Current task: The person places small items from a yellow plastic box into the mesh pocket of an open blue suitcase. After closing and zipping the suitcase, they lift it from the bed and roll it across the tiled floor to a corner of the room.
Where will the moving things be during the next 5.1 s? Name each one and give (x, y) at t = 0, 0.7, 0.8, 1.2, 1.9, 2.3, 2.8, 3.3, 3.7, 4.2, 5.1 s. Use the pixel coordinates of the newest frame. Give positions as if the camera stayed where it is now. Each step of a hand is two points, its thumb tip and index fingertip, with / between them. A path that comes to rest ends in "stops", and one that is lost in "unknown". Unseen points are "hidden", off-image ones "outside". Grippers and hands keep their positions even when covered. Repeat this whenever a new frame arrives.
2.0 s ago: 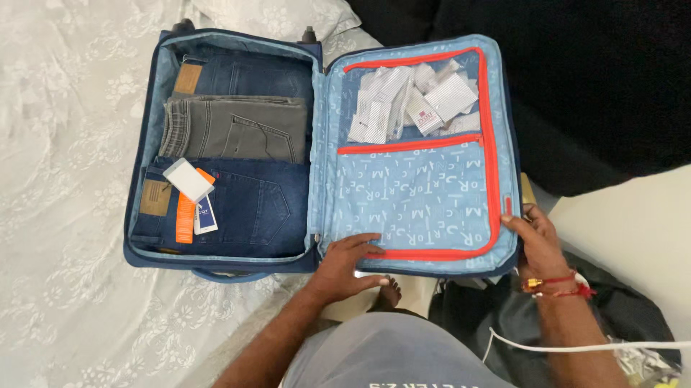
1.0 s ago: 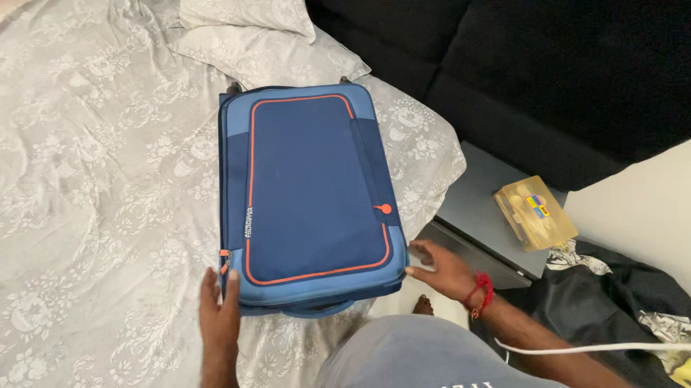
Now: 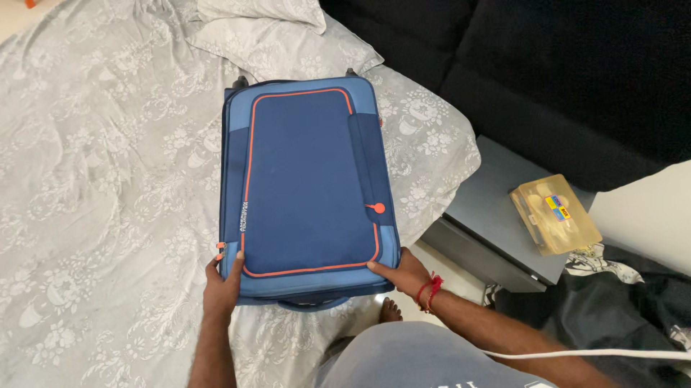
blue suitcase with orange trim: (309, 191) (305, 200) (304, 208) (305, 264) (306, 275) (311, 273) (299, 278) (299, 275) (296, 275) (294, 275) (282, 282)
left hand: (242, 255)/(217, 260) (242, 260)/(225, 263) (236, 266)/(224, 268) (225, 329)/(205, 322) (226, 335)/(197, 318) (232, 367)/(190, 362) (195, 375)/(185, 370) (205, 368)/(199, 363) (205, 369)/(192, 367) (205, 371)/(191, 367) outside
right hand: (369, 265)/(388, 260) (371, 264)/(381, 255) (369, 275)/(379, 271) (362, 377)/(376, 360) (363, 379)/(375, 382) outside outside (384, 386)/(388, 367) (385, 380)/(389, 365) outside outside

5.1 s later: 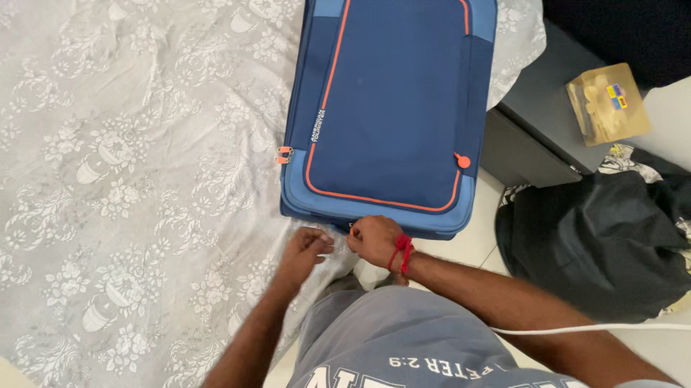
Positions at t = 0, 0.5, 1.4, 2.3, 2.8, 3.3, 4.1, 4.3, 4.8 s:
blue suitcase with orange trim: (391, 113) (383, 118) (381, 112) (382, 104) (384, 83) (398, 67) (400, 42) (399, 39) (399, 35)
left hand: (324, 238)/(323, 234) (349, 229)/(351, 226) (268, 192)/(268, 191) (294, 8)/(298, 6) outside outside outside outside outside
right hand: (350, 238)/(356, 245) (381, 211)/(379, 198) (423, 177)/(446, 143) (425, 171)/(448, 136) (425, 164)/(448, 134) (454, 102)/(487, 69) (472, 94)/(487, 75) (470, 95)/(484, 76) (466, 94)/(481, 72)

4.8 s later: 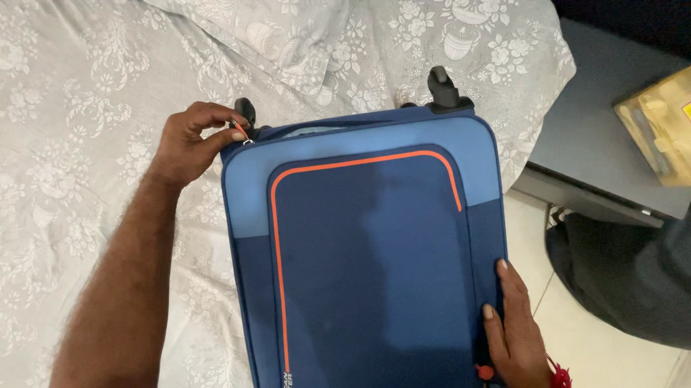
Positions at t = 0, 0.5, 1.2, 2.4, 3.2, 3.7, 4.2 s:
blue suitcase with orange trim: (367, 253) (368, 240) (381, 235) (394, 238) (420, 245) (432, 263) (421, 247)
left hand: (243, 136)/(243, 122) (298, 114)/(304, 105) (344, 116)/(347, 108) (400, 110)/(409, 98) (468, 111)/(456, 87) (483, 149)/(467, 125) (478, 146)/(467, 118)
right hand: (490, 307)/(504, 263) (489, 307)/(504, 262) (490, 238)/(498, 204) (485, 198)/(498, 173) (498, 204)/(515, 178) (507, 120)/(492, 98) (462, 119)/(452, 114)

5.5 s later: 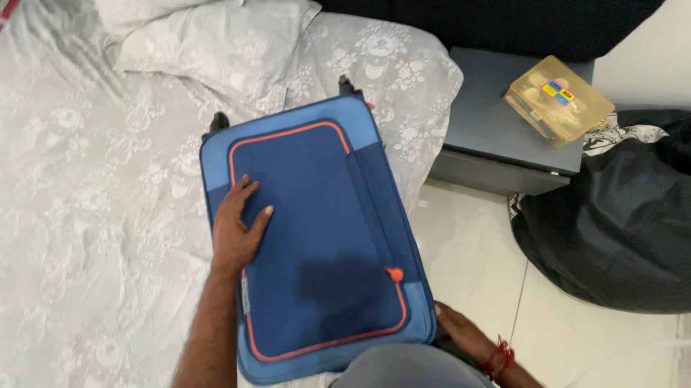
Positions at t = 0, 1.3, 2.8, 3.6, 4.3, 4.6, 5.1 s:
blue suitcase with orange trim: (316, 235) (331, 258) (366, 245) (474, 325) outside outside outside
left hand: (268, 208)/(253, 183) (261, 378)/(278, 359) (319, 321)/(325, 287) outside outside outside (554, 327)/(565, 312)
right hand: (436, 308)/(423, 303) outside/(374, 368) (451, 362)/(456, 354) outside outside outside outside

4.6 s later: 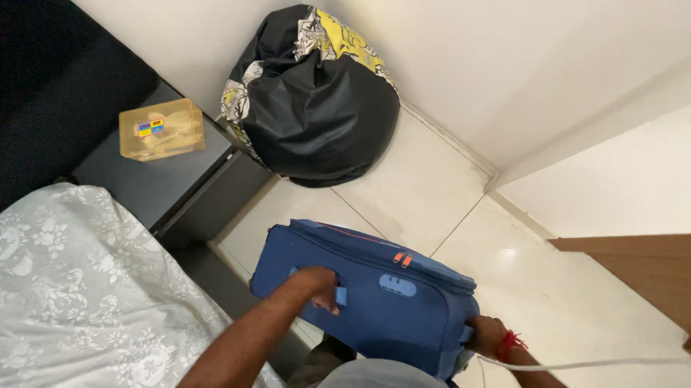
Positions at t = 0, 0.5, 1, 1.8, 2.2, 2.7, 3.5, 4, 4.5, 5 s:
blue suitcase with orange trim: (367, 293) (380, 254) (362, 234) (371, 237) (373, 246) (378, 264) (390, 290) (395, 288) (414, 320) (442, 337)
left hand: (334, 317)/(323, 305) (304, 255)/(306, 235) (327, 255)/(306, 215) (356, 290)/(346, 231) (358, 296)/(347, 239) (369, 319)/(350, 262) (372, 310)/(334, 296) (369, 302)/(336, 290) (413, 350)/(366, 321) (441, 357)/(400, 337)
right hand: (468, 345)/(467, 328) (415, 279)/(422, 271) (346, 252)/(350, 243) (384, 269)/(388, 229) (380, 259)/(389, 236) (387, 277)/(396, 259) (412, 250)/(416, 227) (420, 257)/(426, 230) (444, 293)/(453, 264) (473, 313)/(483, 282)

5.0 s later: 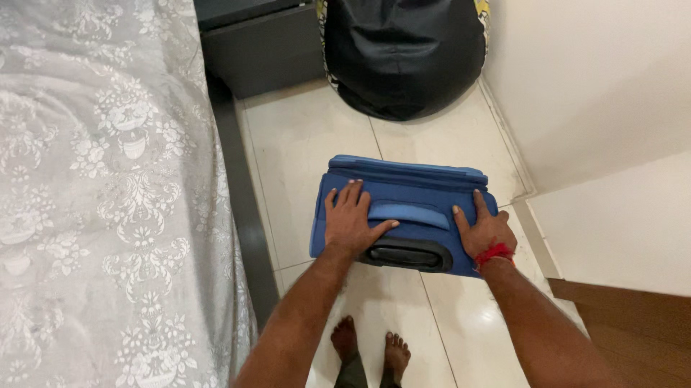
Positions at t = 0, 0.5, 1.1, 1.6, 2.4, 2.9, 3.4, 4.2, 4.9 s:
blue suitcase with orange trim: (406, 216) (420, 271) (436, 339) outside outside outside outside outside outside
left hand: (396, 222)/(365, 192) (422, 284)/(407, 247) (430, 355)/(416, 313) outside/(434, 380) outside outside outside outside outside
right hand: (452, 209)/(479, 191) (457, 273)/(476, 248) (443, 352)/(453, 321) outside outside outside outside outside outside

